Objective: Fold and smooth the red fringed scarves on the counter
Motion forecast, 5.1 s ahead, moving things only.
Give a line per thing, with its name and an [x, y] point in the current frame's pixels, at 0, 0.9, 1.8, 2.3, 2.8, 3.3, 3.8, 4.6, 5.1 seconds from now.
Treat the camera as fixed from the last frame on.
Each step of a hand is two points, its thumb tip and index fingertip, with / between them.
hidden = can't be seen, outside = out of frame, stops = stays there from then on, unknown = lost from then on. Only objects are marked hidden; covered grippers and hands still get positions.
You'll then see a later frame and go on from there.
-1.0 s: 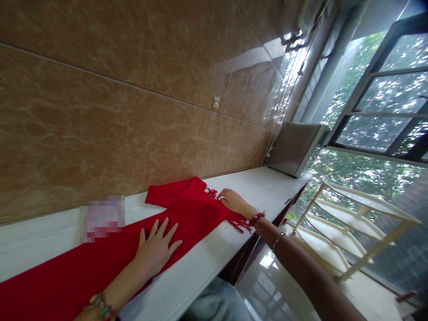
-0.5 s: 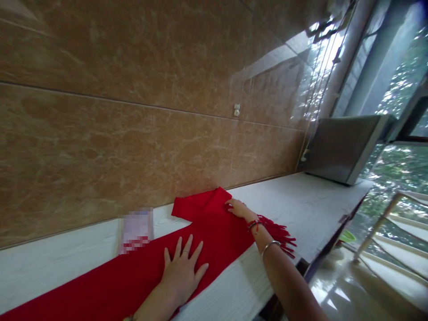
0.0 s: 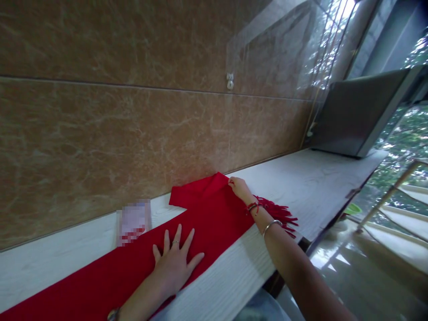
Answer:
red fringed scarf: [140, 265] [153, 251] [158, 251] stops
left hand: [201, 250]/[192, 230] [217, 210]/[212, 197] [219, 214]/[207, 198] unknown

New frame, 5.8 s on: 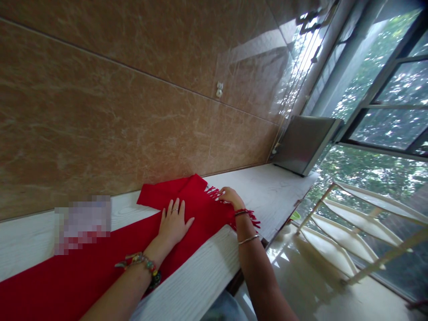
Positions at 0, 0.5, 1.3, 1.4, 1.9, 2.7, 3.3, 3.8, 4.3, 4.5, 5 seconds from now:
red fringed scarf: [114, 257] [113, 257] [113, 255] [113, 256] [106, 260] [43, 293] [62, 281] [61, 284] [64, 287] [63, 287] [54, 290]
right hand: [221, 199]/[220, 195] [223, 194]/[223, 189] [224, 191]/[219, 190] [222, 194]/[218, 194] [201, 189]/[195, 187] [137, 270]/[125, 256] [136, 307]/[121, 288] [144, 280]/[140, 287] [172, 266]/[165, 267] [182, 260]/[176, 263] [183, 262]/[174, 264]

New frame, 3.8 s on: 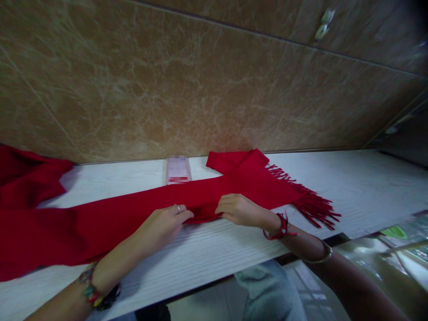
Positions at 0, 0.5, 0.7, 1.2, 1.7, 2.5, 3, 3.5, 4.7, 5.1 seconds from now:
left hand: [181, 220]/[191, 219] [187, 226]/[193, 227] [184, 225]/[195, 226] [192, 227]/[198, 227] [196, 237]/[200, 235] [199, 227]/[199, 229] [197, 225]/[198, 227] [206, 233]/[208, 229] [211, 231]/[221, 214] unknown
right hand: [219, 214]/[215, 217] [237, 214]/[231, 212] [245, 213]/[239, 214] [245, 215]/[237, 213] [239, 218]/[230, 217] [223, 229]/[220, 223] [229, 224]/[221, 219] [232, 226]/[222, 221] [256, 231]/[245, 208] [217, 229]/[208, 206]

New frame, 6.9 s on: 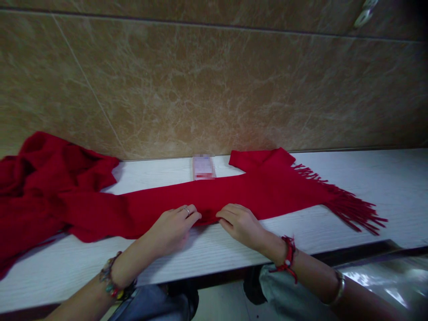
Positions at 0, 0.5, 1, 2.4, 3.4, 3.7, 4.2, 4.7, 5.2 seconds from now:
red fringed scarf: [203, 200] [203, 199] [203, 200] [203, 203] [206, 205] [202, 207] [202, 208] [200, 205] [207, 205]
left hand: [186, 227]/[200, 220] [192, 223]/[197, 223] [193, 223]/[196, 225] [182, 232]/[197, 236] [194, 206]/[204, 203] [178, 194]/[172, 185] [194, 221]/[192, 198] [193, 212]/[187, 193] [192, 211]/[187, 191]
right hand: [220, 219]/[215, 219] [216, 221]/[215, 224] [214, 225]/[212, 223] [210, 231]/[210, 232] [214, 237]/[208, 234] [215, 236]/[207, 236] [223, 206]/[222, 188] [206, 218]/[200, 199] [240, 197]/[235, 183]

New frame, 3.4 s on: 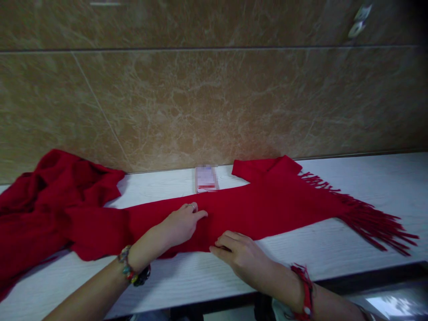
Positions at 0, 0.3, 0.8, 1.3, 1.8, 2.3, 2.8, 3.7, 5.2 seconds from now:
red fringed scarf: [209, 219] [205, 221] [205, 222] [202, 219] [210, 219] [209, 220] [205, 222] [201, 213] [196, 217]
left hand: [196, 221]/[207, 216] [180, 207]/[174, 197] [196, 236]/[195, 211] [196, 226]/[190, 205] stops
right hand: [218, 255]/[211, 252] [219, 255]/[210, 254] [227, 220]/[226, 200] [208, 234]/[203, 212] [245, 210]/[239, 194] [256, 211]/[249, 197] [217, 243]/[208, 222] [194, 262]/[187, 240] [191, 250]/[190, 252]

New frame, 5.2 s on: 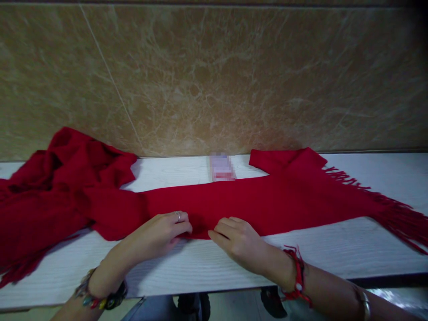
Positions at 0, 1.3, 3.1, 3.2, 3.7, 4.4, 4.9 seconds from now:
left hand: [179, 234]/[190, 238] [193, 251]/[202, 249] [192, 219]/[198, 205] [201, 227]/[207, 210] [208, 210]/[208, 193] [207, 210]/[201, 191] [206, 209]/[199, 191]
right hand: [215, 238]/[213, 240] [214, 247]/[207, 243] [217, 244]/[216, 246] [217, 244]/[215, 245] [219, 257]/[207, 228] [234, 204]/[232, 185] [278, 201]/[271, 187]

